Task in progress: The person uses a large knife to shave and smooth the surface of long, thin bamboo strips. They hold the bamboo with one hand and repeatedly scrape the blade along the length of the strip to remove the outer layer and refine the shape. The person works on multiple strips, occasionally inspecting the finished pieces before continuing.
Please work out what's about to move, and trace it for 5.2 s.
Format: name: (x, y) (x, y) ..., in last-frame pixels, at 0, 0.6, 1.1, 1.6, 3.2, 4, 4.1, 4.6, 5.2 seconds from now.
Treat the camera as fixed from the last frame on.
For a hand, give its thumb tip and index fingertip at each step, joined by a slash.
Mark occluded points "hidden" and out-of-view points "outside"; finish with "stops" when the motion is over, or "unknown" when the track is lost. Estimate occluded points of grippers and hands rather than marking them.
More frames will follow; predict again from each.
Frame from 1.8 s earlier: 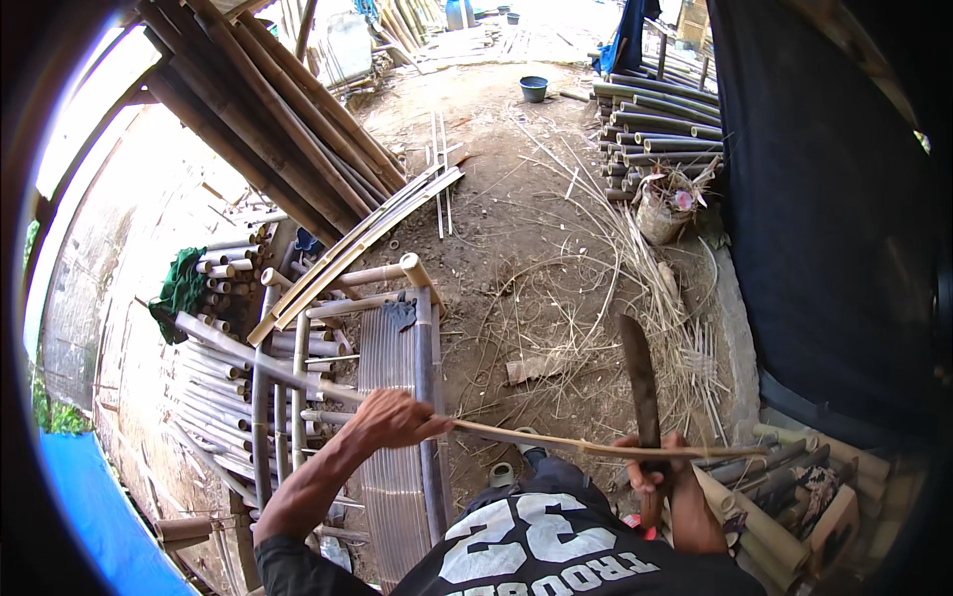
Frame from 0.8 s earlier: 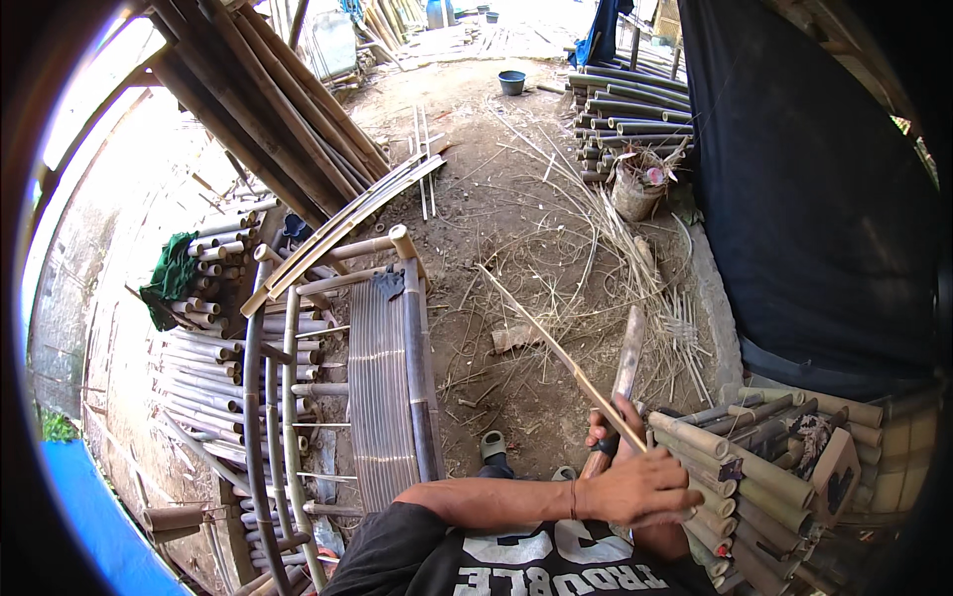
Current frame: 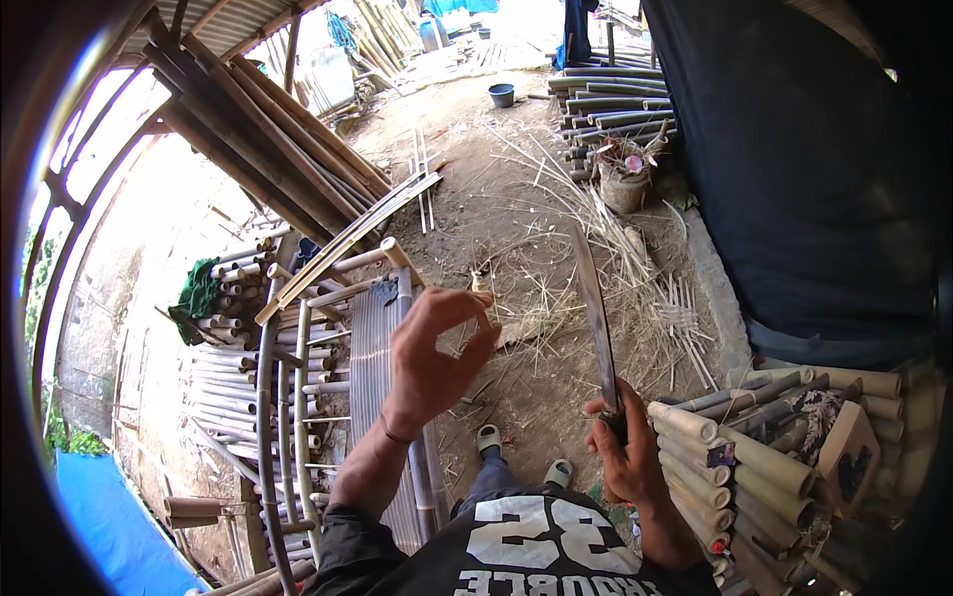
large knife with wooden handle: (600, 340) (540, 327) (521, 327) (524, 329) (477, 307) (460, 330) (458, 356) (373, 311) (380, 353)
long thin bamboo strip: (479, 295) (491, 317) (505, 327) (509, 328) (505, 299) (478, 307) (467, 315) (431, 300) (419, 292)
left hand: (491, 330)/(482, 302) (506, 341)/(494, 321) (523, 364)/(512, 342) (525, 365)/(518, 344) (450, 304)/(465, 325) (425, 351)/(446, 362) (413, 354)/(439, 364) (358, 342)/(399, 345) (332, 338)/(382, 342)
right hand: (601, 424)/(612, 382) (554, 405)/(557, 374) (554, 433)/(554, 409) (562, 434)/(553, 408) (507, 364)/(514, 361) (484, 375)/(490, 376) (474, 390)/(483, 387) (425, 384)/(438, 377) (413, 368)/(422, 366)

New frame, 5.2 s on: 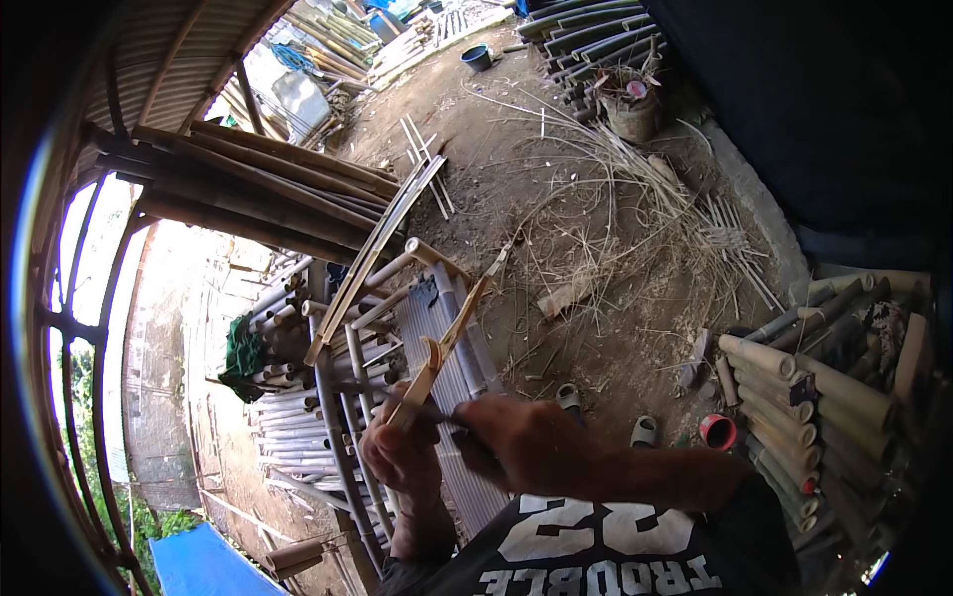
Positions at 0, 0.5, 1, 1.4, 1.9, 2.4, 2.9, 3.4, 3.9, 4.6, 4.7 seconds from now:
large knife with wooden handle: (426, 414) (413, 319) (345, 338) (345, 293) (349, 282) (312, 307) (380, 256) (394, 222) (408, 182) (353, 174) (375, 182)
long thin bamboo strip: (448, 340) (424, 321) (377, 288) (351, 265) (345, 268) (337, 263) (341, 231) (390, 162) (406, 129) stops
left hand: (362, 438)/(425, 402) (340, 423)/(388, 393) (298, 413)/(324, 378) (258, 371)/(289, 352) (239, 364)/(275, 351) (224, 358)/(260, 348) (254, 317)/(286, 284) (275, 216)/(319, 200) (298, 160)/(338, 160) (292, 159)/(331, 164) (290, 162)/(330, 166)
right hand: (468, 421)/(478, 413) (471, 363)/(483, 360) (418, 373)/(427, 366) (397, 338)/(404, 333) (383, 335)/(391, 327) (370, 325)/(378, 320) (411, 297)/(425, 286) (413, 235)/(426, 222) (429, 207)/(444, 191) (411, 207)/(425, 189) (425, 210)/(439, 200)

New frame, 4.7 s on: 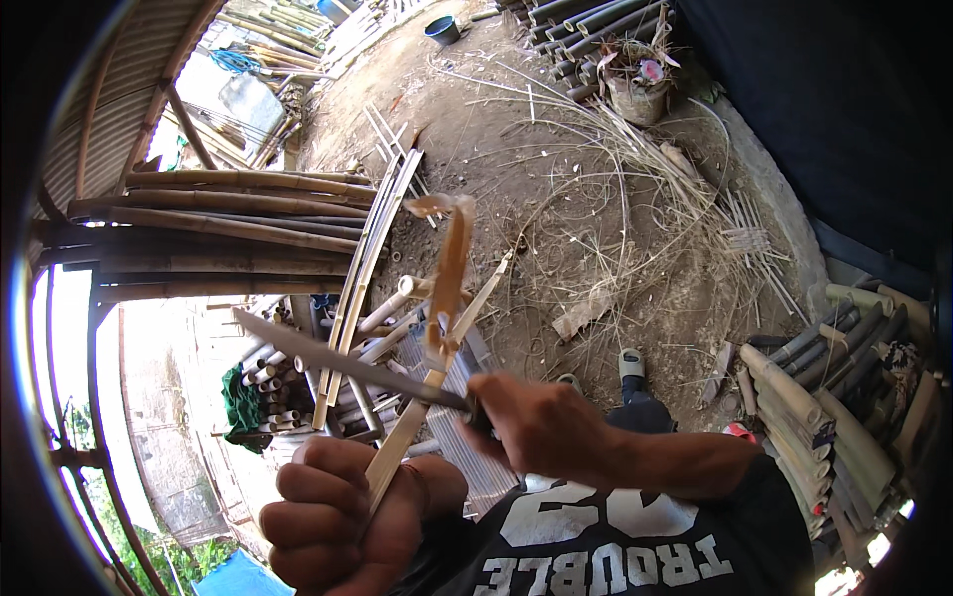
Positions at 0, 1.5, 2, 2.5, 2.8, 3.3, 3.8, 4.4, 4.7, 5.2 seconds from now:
large knife with wooden handle: (378, 375) (409, 301) (379, 231) (513, 148) (536, 95) (543, 95) (569, 271) (515, 297) (537, 315) (562, 267)
long thin bamboo strip: (432, 381) (341, 380) (328, 351) (430, 215) (470, 123) (487, 59) (502, 161) (558, 258) (570, 251) (570, 252)
left hand: outside/(348, 547) (228, 440)/(292, 366) unknown
right hand: (473, 420)/(488, 396) (442, 336)/(463, 321) (405, 300)/(469, 293) (535, 197)/(565, 198) (563, 134)/(587, 145) (581, 128)/(606, 125) (577, 288)/(593, 292) (561, 326)/(575, 317) (562, 326)/(577, 324) (569, 318)/(583, 316)

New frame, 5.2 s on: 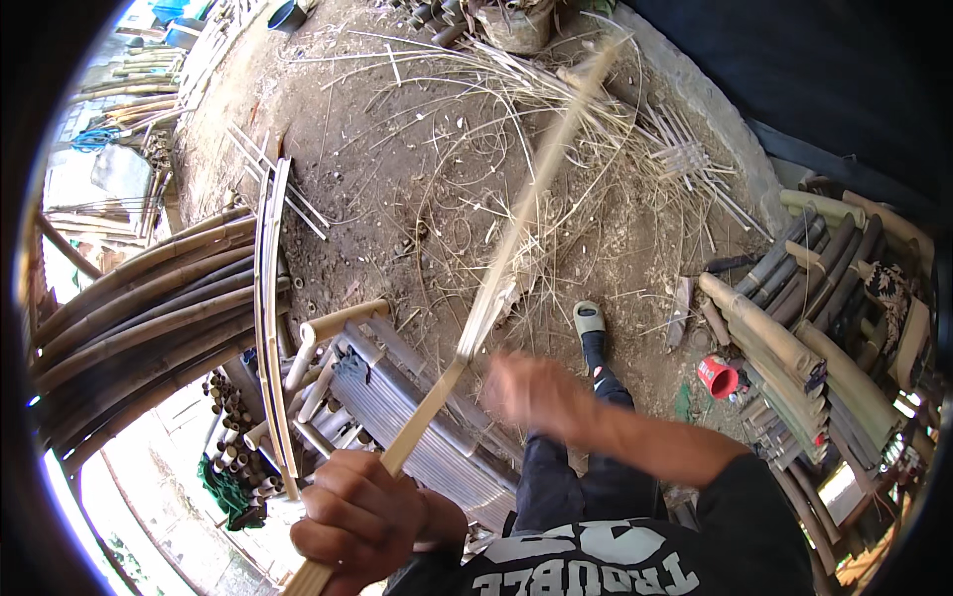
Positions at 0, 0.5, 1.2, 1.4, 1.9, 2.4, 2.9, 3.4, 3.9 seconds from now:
large knife with wooden handle: (456, 314) (470, 241) (480, 215) (484, 260) (492, 316) (499, 325) (467, 363) (493, 308) (480, 311)
long thin bamboo strip: (438, 395) (386, 198) (460, 232) (469, 275) (505, 349) (513, 345) (513, 342) (503, 343) (491, 338)
left hand: outside/(360, 546) (363, 206)/(413, 200) (367, 224)/(424, 205) (380, 264)/(417, 244) (489, 419)/(489, 393) (504, 444)/(509, 404) (497, 443)/(506, 406) (479, 423)/(482, 403) (465, 420)/(470, 405)
right hand: (485, 392)/(503, 378) (488, 262)/(506, 260) (512, 233)/(522, 236) (520, 277)/(527, 278) (523, 336)/(528, 330) (525, 347)/(532, 340) (519, 355)/(523, 344) (518, 319)/(524, 314) (513, 331)/(521, 326)

